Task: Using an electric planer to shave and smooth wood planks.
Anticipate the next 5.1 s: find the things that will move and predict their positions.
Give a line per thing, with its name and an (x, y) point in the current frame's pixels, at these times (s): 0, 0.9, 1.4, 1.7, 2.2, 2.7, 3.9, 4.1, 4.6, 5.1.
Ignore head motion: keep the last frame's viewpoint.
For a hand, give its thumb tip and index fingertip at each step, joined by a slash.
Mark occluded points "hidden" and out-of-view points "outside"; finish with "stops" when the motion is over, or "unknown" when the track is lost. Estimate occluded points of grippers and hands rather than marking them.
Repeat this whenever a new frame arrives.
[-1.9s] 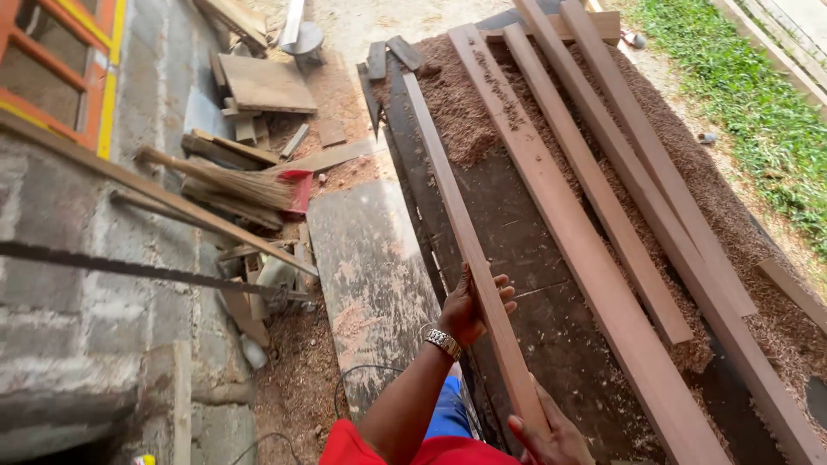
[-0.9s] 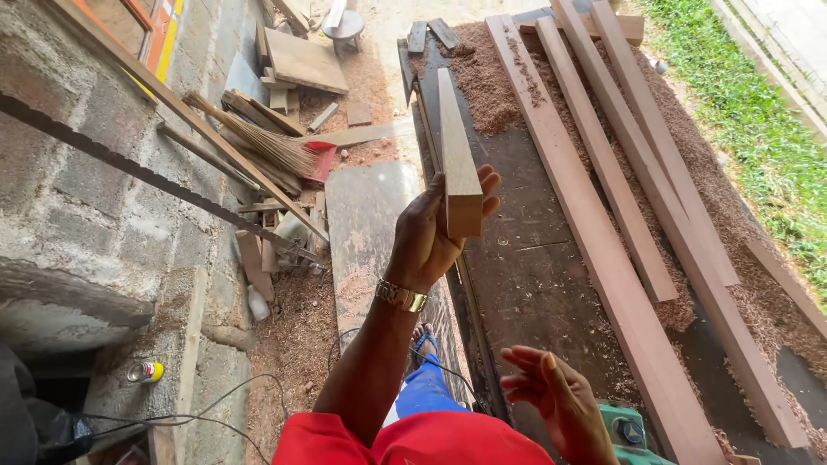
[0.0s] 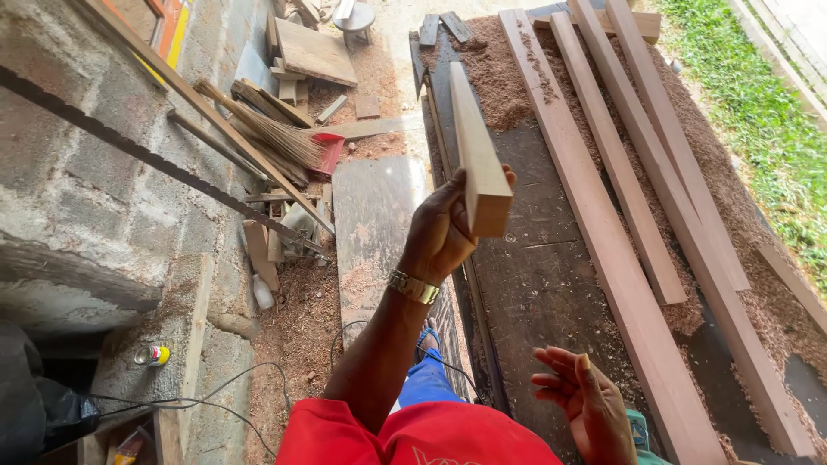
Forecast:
narrow planed wood strip: (477, 152) (485, 138) (487, 137) (487, 137) (491, 137) (491, 135) (489, 130) (480, 137) (490, 128) (492, 133)
left hand: (458, 172)/(488, 163) (453, 147)/(484, 145) (455, 148)/(486, 144) (443, 143)/(495, 144) (466, 148)/(494, 144) (466, 140)/(489, 152) (461, 154)/(479, 143) (455, 129)/(474, 132) (461, 137)/(485, 125) (462, 137)/(491, 131)

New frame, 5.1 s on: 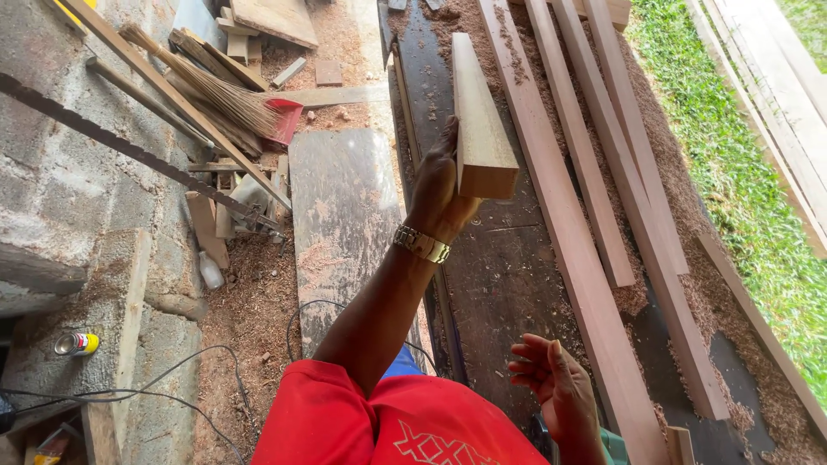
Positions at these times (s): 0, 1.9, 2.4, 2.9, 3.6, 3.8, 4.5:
narrow planed wood strip: (479, 120) (355, 166) (432, 136) (432, 139) (411, 125) stops
marking gauge with wooden stock and metal blade: hidden outside hidden hidden (459, 117) (459, 114) (464, 127)
left hand: (449, 122)/(478, 118) (350, 199)/(368, 216) (418, 189)/(424, 206) (405, 182)/(430, 198) (399, 171)/(425, 179) (398, 166)/(425, 177) (404, 164)/(427, 169)
right hand: (560, 344)/(528, 339) outside unknown

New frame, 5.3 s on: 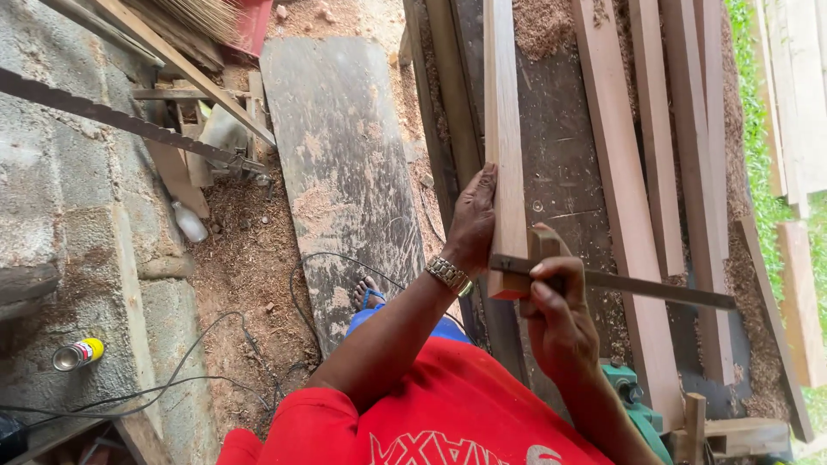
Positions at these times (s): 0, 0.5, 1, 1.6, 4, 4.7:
narrow planed wood strip: (505, 136) (495, 121) (477, 91) (428, 82) hidden (425, 81)
marking gauge with wooden stock and metal blade: (597, 279) (576, 196) (553, 94) (508, 21) outside (517, 25)
left hand: (489, 169)/(515, 179) (479, 168)/(503, 173) (459, 156)/(485, 160) (395, 162)/(419, 173) unknown
right hand: (540, 284)/(542, 268) (520, 194)/(519, 186) (496, 85)/(496, 83) (455, 14)/(455, 11) outside outside

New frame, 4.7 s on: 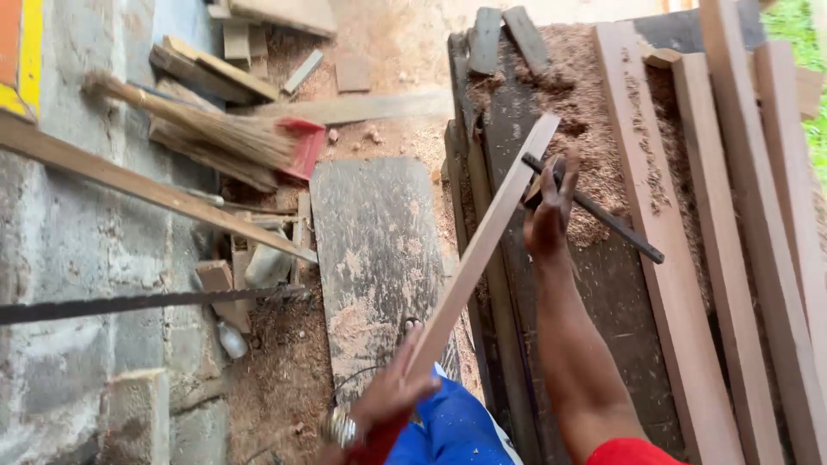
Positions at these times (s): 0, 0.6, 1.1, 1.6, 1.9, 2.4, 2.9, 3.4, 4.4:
narrow planed wood strip: (476, 258) (515, 333) (533, 379) (630, 435) (629, 418) (587, 399) (523, 368) (532, 378) (524, 363)
marking gauge with wooden stock and metal blade: (584, 203) (664, 287) (763, 308) outside outside outside outside outside (608, 439)
left hand: (438, 377)/(419, 331) (510, 412)/(483, 339) (488, 444)/(504, 362) outside/(581, 418) (628, 418)/(698, 450) (552, 422)/(561, 393) (486, 459)/(517, 458) (501, 450)/(534, 442) (488, 449)/(518, 452)
right hand: (550, 167)/(572, 149) (595, 248)/(617, 224) (689, 246)/(711, 221) outside outside outside outside/(563, 432) outside (526, 404)/(531, 382)

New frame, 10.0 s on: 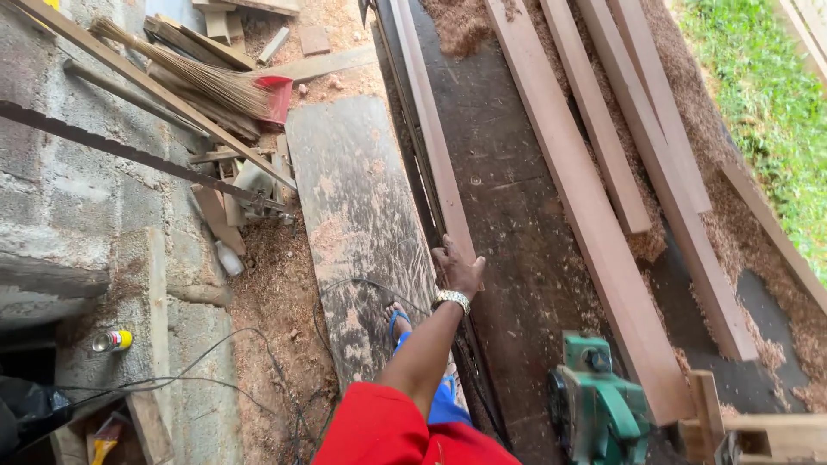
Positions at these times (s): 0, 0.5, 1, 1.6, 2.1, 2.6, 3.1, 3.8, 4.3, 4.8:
narrow planed wood strip: (433, 136) (431, 120) (446, 158) stops
green electric planer with black cord: (600, 403) (600, 403) (617, 438) (503, 317) (473, 284) (462, 254) (453, 216) (429, 146) (409, 105) (395, 68)
left hand: (483, 262)/(441, 236) (481, 226)/(438, 205) (464, 327)/(453, 318) (481, 453)/(501, 450) (461, 434)/(493, 412) (441, 425)/(449, 428) (348, 328)/(354, 327) (288, 336)/(289, 341) (288, 295)/(289, 301) (295, 258)/(298, 263)

